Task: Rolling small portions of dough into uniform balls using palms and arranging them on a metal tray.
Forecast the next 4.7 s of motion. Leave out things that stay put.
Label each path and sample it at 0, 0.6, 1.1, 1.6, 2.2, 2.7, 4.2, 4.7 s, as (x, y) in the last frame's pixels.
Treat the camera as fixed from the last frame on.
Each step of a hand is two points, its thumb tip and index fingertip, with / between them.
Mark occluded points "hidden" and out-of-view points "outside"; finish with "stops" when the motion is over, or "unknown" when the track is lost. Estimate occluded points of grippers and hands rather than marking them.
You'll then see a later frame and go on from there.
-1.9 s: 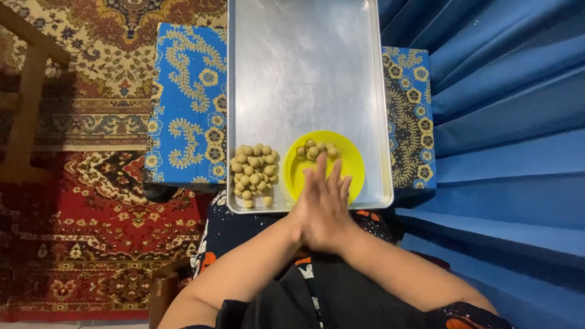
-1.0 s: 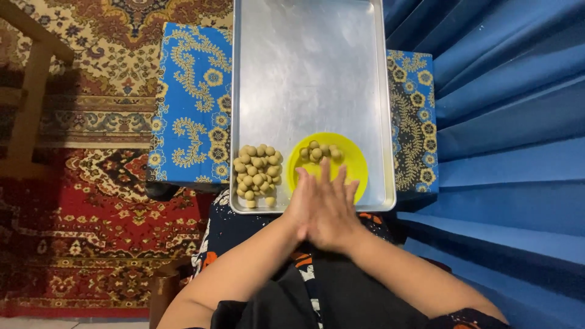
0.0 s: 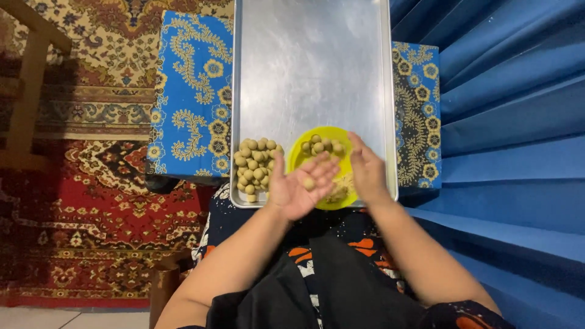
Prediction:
small tan dough ball: (309, 183) (292, 181) (300, 186) (313, 192) hidden hidden hidden hidden
left hand: (270, 151)/(328, 152) (266, 149)/(309, 146) (276, 153)/(318, 151) (300, 159)/(329, 159) (299, 154)/(347, 159) (331, 179)/(358, 188) (301, 173)/(330, 179) (313, 162)/(351, 166)
right hand: (355, 150)/(350, 134) (330, 189)/(330, 182) (331, 182)/(327, 176) (315, 192)/(311, 185) (318, 202)/(318, 168) (319, 192)/(337, 143) (320, 210)/(314, 206) (323, 202)/(317, 149)

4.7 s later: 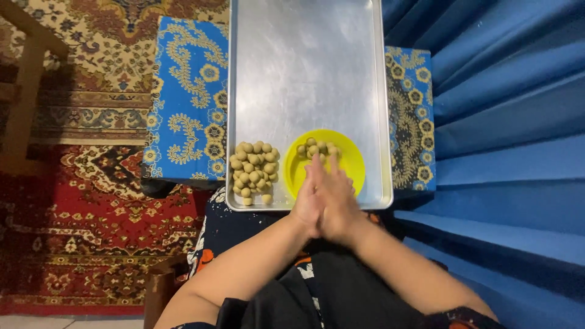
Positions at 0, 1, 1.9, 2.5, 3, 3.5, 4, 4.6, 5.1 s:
small tan dough ball: hidden hidden hidden (326, 208) hidden hidden hidden hidden (334, 160)
left hand: (309, 164)/(347, 169) (303, 162)/(352, 172) (303, 162)/(353, 173) (287, 159)/(350, 175) (303, 163)/(354, 172) (301, 206)/(326, 167) (303, 152)/(327, 163) (286, 174)/(324, 185) (289, 160)/(297, 164)
right hand: (319, 204)/(313, 152) (310, 196)/(340, 149) (311, 193)/(336, 149) (325, 188)/(341, 143) (303, 198)/(330, 148) (310, 199)/(327, 157) (298, 227)/(312, 175) (311, 217)/(301, 201) (333, 165)/(338, 151)

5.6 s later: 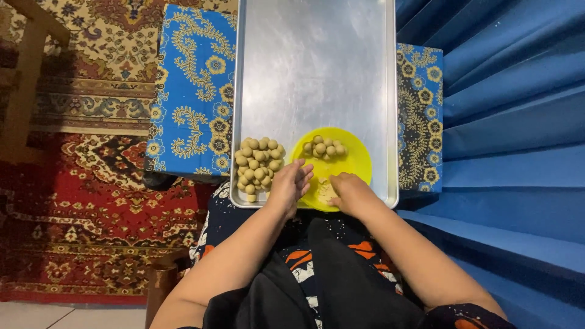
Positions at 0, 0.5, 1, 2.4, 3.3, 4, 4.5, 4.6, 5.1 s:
small tan dough ball: hidden hidden (329, 183) (322, 177) (319, 189) (333, 190) (328, 198) hidden hidden
left hand: (296, 159)/(303, 161) (298, 161)/(303, 162) (298, 162)/(302, 160) (299, 163)/(303, 160) (315, 161)/(326, 169) (314, 164)/(322, 164) (302, 161)/(337, 186) (308, 214)/(316, 144) (307, 162)/(338, 150)
right hand: (330, 203)/(331, 181) (327, 201)/(327, 185) (332, 186)/(329, 176) (326, 182)/(323, 165) (323, 191)/(322, 181) (337, 190)/(336, 181) (326, 185)/(329, 150) (310, 212)/(315, 164) (307, 215)/(327, 159)

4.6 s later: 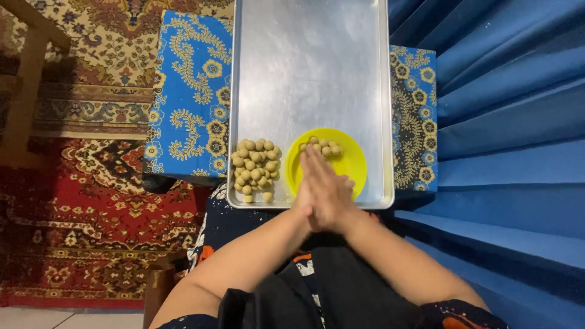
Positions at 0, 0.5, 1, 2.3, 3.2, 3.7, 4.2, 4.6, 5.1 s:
left hand: (303, 213)/(311, 144) (303, 162)/(334, 151) (308, 169)/(328, 175) (264, 178)/(319, 183) (270, 175)/(318, 173) (276, 177)/(320, 186) (272, 172)/(301, 179) (278, 179)/(305, 181) (240, 253)/(238, 189)
right hand: (306, 211)/(311, 164) (303, 215)/(322, 160) (287, 191)/(307, 146) (265, 212)/(305, 149) (273, 199)/(284, 171) (297, 214)/(290, 181) (286, 217)/(276, 193) (275, 212)/(268, 213) (249, 227)/(250, 178)

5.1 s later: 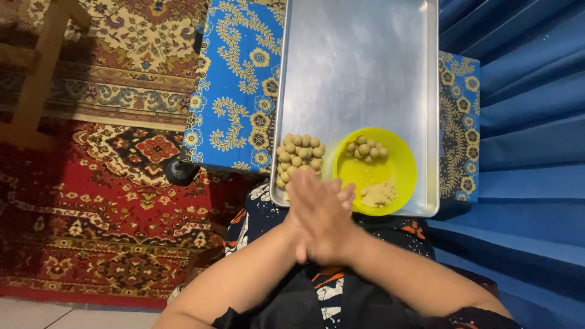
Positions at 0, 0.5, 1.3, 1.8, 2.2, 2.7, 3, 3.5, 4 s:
left hand: (288, 257)/(286, 187) (320, 162)/(357, 171) (327, 169)/(364, 179) (322, 171)/(369, 189) (318, 168)/(366, 183) (317, 162)/(356, 171) (308, 237)/(320, 168) (310, 163)/(358, 172) (310, 171)/(363, 180)
right hand: (307, 229)/(306, 177) (317, 203)/(332, 164) (319, 213)/(345, 150) (291, 242)/(323, 170) (299, 230)/(322, 172) (301, 260)/(319, 190) (316, 205)/(344, 149) (302, 256)/(310, 187) (326, 204)/(343, 155)

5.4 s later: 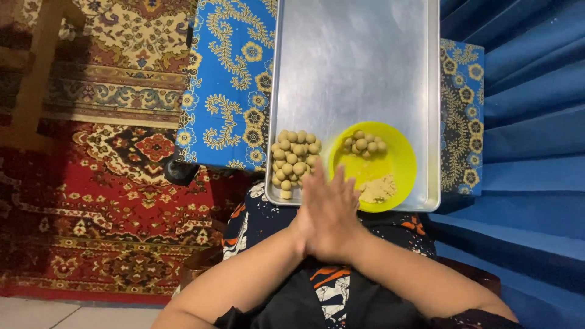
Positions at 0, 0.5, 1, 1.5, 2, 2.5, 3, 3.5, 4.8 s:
small tan dough ball: hidden hidden (331, 211) (331, 212) (330, 213) (340, 199) (379, 139) stops
left hand: (301, 184)/(338, 176) (290, 191)/(328, 156) (294, 168)/(347, 177) (300, 168)/(353, 172) (293, 169)/(348, 182) (307, 175)/(339, 182) (323, 175)/(338, 182) (334, 181)/(342, 184) (326, 176)/(334, 176)
right hand: (291, 255)/(305, 182) (292, 261)/(299, 193) (321, 197)/(340, 149) (320, 197)/(344, 146) (344, 215)/(351, 164) (338, 203)/(337, 190) (383, 166)/(385, 152) (374, 201)/(372, 179) (353, 178)/(366, 168)

